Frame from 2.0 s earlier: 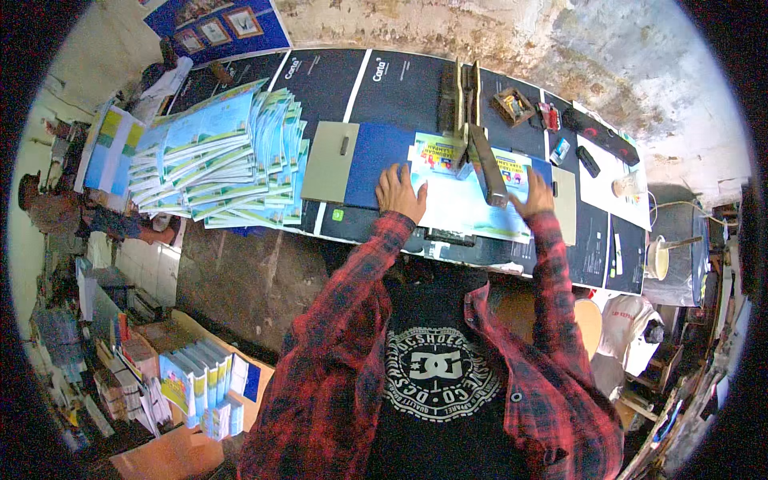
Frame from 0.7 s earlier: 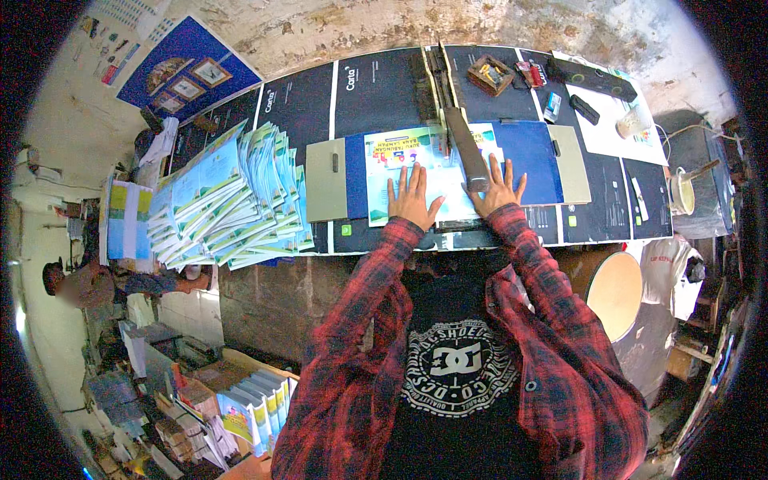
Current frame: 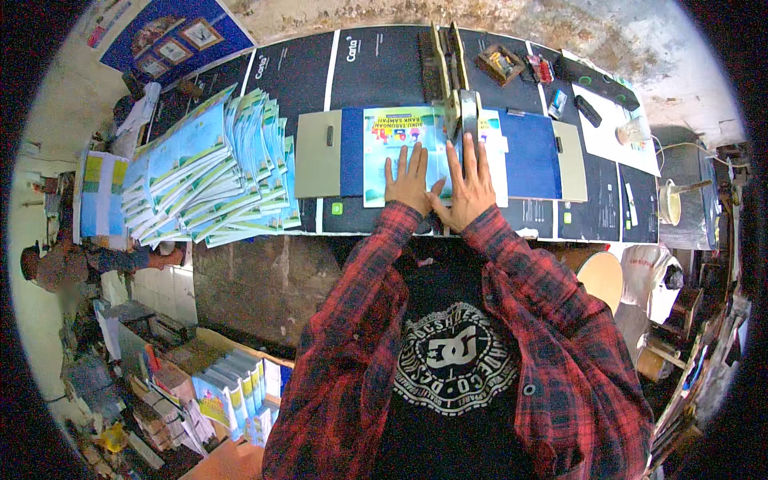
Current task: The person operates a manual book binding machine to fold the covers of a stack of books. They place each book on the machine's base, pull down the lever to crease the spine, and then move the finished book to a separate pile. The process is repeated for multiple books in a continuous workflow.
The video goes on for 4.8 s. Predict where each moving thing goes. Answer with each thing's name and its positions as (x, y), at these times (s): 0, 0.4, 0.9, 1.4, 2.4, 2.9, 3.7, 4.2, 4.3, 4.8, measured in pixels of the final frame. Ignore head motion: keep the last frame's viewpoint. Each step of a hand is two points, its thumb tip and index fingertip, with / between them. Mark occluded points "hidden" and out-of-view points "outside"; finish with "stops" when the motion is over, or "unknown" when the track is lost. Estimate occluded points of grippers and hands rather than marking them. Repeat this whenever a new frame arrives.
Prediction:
blue and green printed booklet: (433, 156) (437, 155) (412, 154) (403, 156) (414, 198) (358, 246) (243, 128) (234, 113) (245, 123) (234, 144)
metal binding machine lever: (469, 130) (493, 135) (493, 135) (470, 136) (472, 110) stops
left hand: (442, 184)/(422, 152) (444, 179)/(423, 147) (416, 175)/(396, 145) (409, 179)/(388, 151) (348, 182)/(331, 183) (321, 275)/(327, 264) (295, 312)/(303, 312) (229, 343)/(236, 344) (215, 344)/(220, 345) (151, 224)/(150, 221)
right hand: (432, 191)/(454, 143) (506, 145)/(521, 143) (488, 151)/(493, 142) (424, 199)/(446, 144) (480, 187)/(482, 175) (427, 230)/(430, 223) (287, 96)/(302, 86) (286, 65)/(289, 66) (297, 73)/(295, 75) (271, 122)/(298, 110)

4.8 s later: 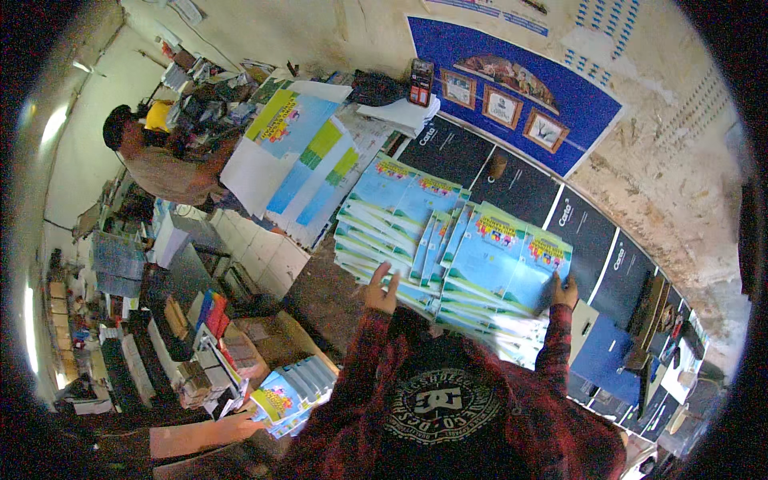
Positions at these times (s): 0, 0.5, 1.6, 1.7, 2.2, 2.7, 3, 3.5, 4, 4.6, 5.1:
blue and green printed booklet: (510, 258) (514, 263) (473, 150) stops
left hand: (396, 276)/(386, 263) (454, 241)/(441, 226) unknown
right hand: (552, 274)/(567, 273) (563, 270)/(580, 263) (416, 94)/(418, 86) (416, 93)/(420, 85) (413, 89)/(417, 81) (416, 85)/(420, 74) (416, 91)/(419, 84) (420, 103)/(421, 99) (428, 96)/(430, 92) stops

